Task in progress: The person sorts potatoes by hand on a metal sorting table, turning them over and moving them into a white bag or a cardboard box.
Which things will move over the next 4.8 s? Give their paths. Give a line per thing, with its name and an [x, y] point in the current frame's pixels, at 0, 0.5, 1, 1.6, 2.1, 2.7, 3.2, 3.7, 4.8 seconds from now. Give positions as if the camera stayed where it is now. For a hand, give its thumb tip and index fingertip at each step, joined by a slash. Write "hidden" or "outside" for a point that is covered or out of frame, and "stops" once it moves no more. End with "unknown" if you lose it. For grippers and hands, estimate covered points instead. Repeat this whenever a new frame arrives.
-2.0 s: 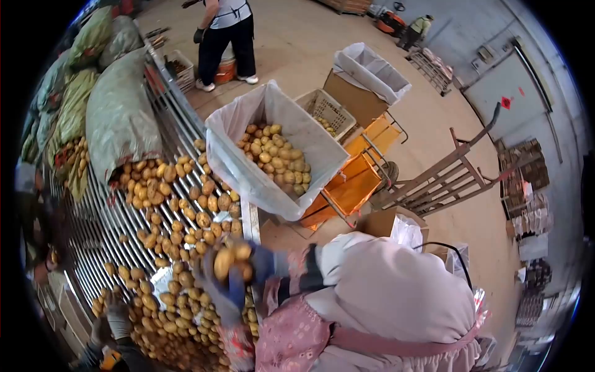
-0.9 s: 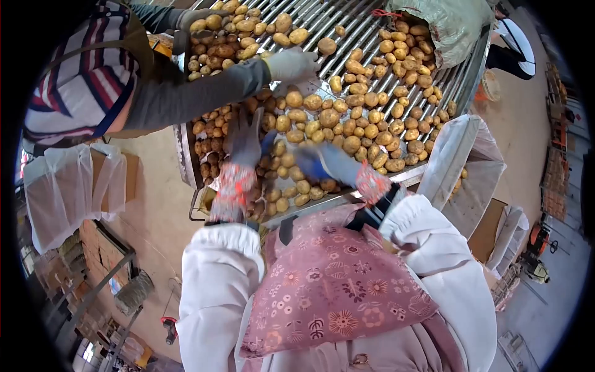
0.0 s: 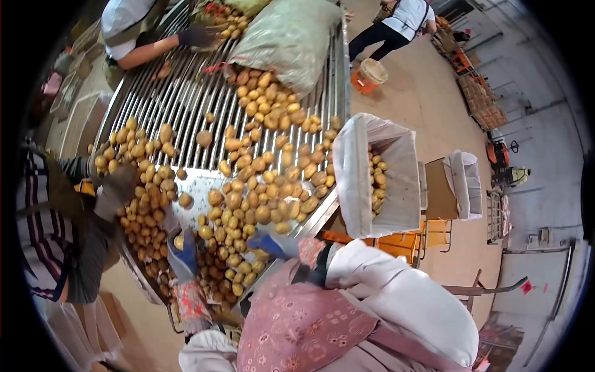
small handful of potatoes: [178, 242] [360, 211] hidden hidden hidden hidden hidden hidden hidden
left hand: [192, 233]/[182, 230] [350, 244]/[364, 223] [244, 283]/[238, 269] [197, 270]/[181, 260] [189, 295]/[183, 287] [233, 292]/[232, 279] [209, 240]/[206, 226] [204, 281]/[196, 273] [215, 283]/[212, 280]
right hand: [252, 246]/[249, 244] [357, 211]/[353, 197] [244, 262]/[238, 250] [218, 271]/[211, 269] [228, 280]/[214, 278] [251, 283]/[240, 279] [231, 261]/[228, 258] [221, 249]/[218, 229] [228, 222]/[224, 217]

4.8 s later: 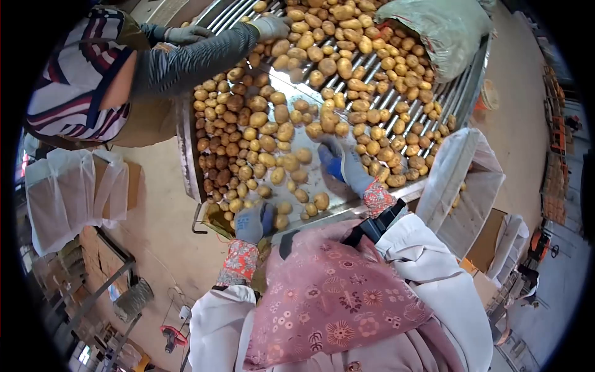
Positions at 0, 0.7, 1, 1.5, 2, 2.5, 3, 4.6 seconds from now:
oval yellow potato: hidden hidden hidden hidden [368, 172] [360, 177] [352, 183] hidden
handful of large potatoes: hidden hidden hidden hidden hidden [312, 91] [289, 136] hidden
left hand: [270, 206]/[267, 201] [277, 141]/[271, 146] [284, 66]/[287, 47] [289, 107]/[295, 87] [286, 115]/[286, 101] [318, 101]/[314, 82] [290, 128]/[296, 111] [282, 225]/[282, 209]
right hand: [321, 154]/[317, 147] [314, 138]/[312, 136] [330, 67]/[343, 58] [292, 150]/[290, 134] [367, 151]/[353, 153] [334, 159]/[336, 148] [345, 166]/[333, 153] [334, 209]/[332, 200]

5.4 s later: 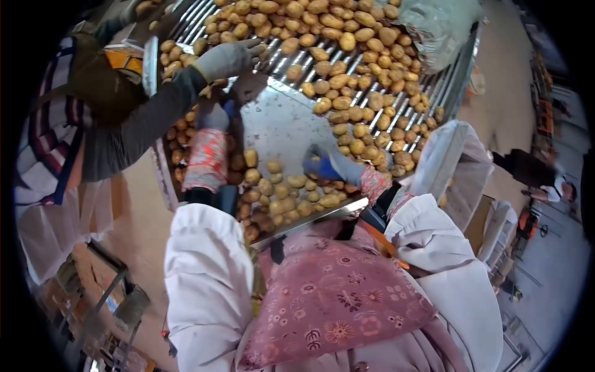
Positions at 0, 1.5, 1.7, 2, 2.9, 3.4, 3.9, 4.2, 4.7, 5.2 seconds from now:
handful of yellow potatoes: hidden hidden hidden hidden [286, 124] [305, 192] hidden hidden hidden hidden
left hand: [228, 95]/[224, 88] [279, 223]/[266, 199] [253, 234]/[238, 217] [284, 206]/[283, 189] [254, 202]/[245, 182] [223, 135]/[211, 119] [253, 179]/[240, 168] [209, 225]/[209, 224] [275, 224]/[267, 208] [225, 170]/[213, 148]
right hand: [308, 164]/[309, 161] [333, 205]/[323, 203] [354, 195]/[353, 189] [298, 215]/[302, 194] [291, 144]/[290, 129] [308, 187]/[299, 172] [326, 200]/[324, 186] [358, 166]/[365, 152] [323, 212]/[318, 192] [337, 210]/[330, 200]

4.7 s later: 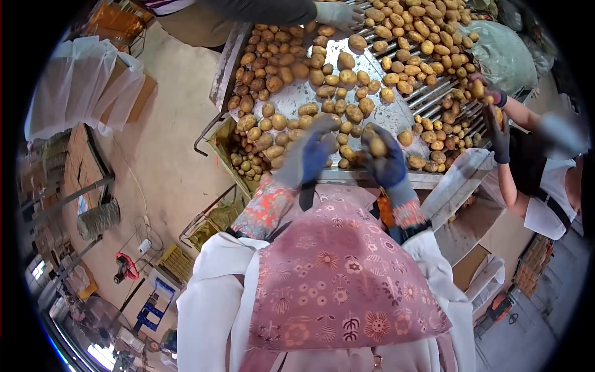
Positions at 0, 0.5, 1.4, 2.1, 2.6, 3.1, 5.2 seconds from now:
left hand: [324, 141]/[325, 121] [288, 89]/[286, 67] [272, 122]/[268, 127] [301, 72]/[299, 67] [342, 99]/[349, 98] [336, 120]/[344, 110] [328, 91]/[334, 66]
right hand: [369, 153]/[375, 130] [381, 159]/[376, 150] [320, 97]/[329, 85] [330, 110]/[337, 107] [374, 139]/[371, 136] [404, 171]/[398, 155] [435, 174]/[431, 158]

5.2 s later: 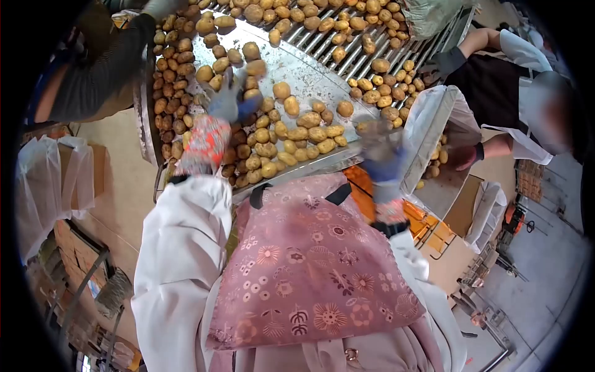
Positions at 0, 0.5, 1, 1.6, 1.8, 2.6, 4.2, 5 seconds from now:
left hand: [245, 99]/[240, 71] [209, 196]/[199, 178] [220, 115]/[199, 95] [218, 13]/[215, 5] [227, 32]/[216, 18] [230, 174]/[213, 154] [238, 111]/[220, 99] [269, 115]/[272, 117]
right hand: [387, 140]/[378, 125] [303, 143]/[289, 111] [270, 114]/[267, 90] outside [278, 5]/outside [341, 137]/[344, 116] [316, 95]/[324, 76] [301, 86]/[296, 69]

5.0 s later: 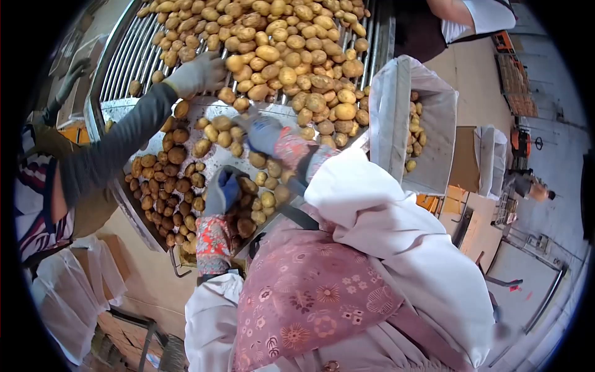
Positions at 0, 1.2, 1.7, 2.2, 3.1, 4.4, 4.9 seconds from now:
yellow-green potato: hidden hidden [424, 128] [459, 164] hidden hidden hidden
yellow potato: hidden hidden hidden hidden hidden [275, 119] [439, 150]
left hand: [234, 175]/[238, 174] [261, 182]/[258, 170] [239, 201]/[233, 188] [233, 205]/[230, 192] [249, 226]/[228, 207] [237, 171]/[228, 156] [205, 219]/[197, 207]
right hand: [251, 134]/[239, 119] [296, 138]/[298, 121] [415, 134]/[416, 134] [459, 171]/[459, 161] [294, 174]/[284, 156] [284, 134]/[274, 119] [446, 153]/[451, 143]

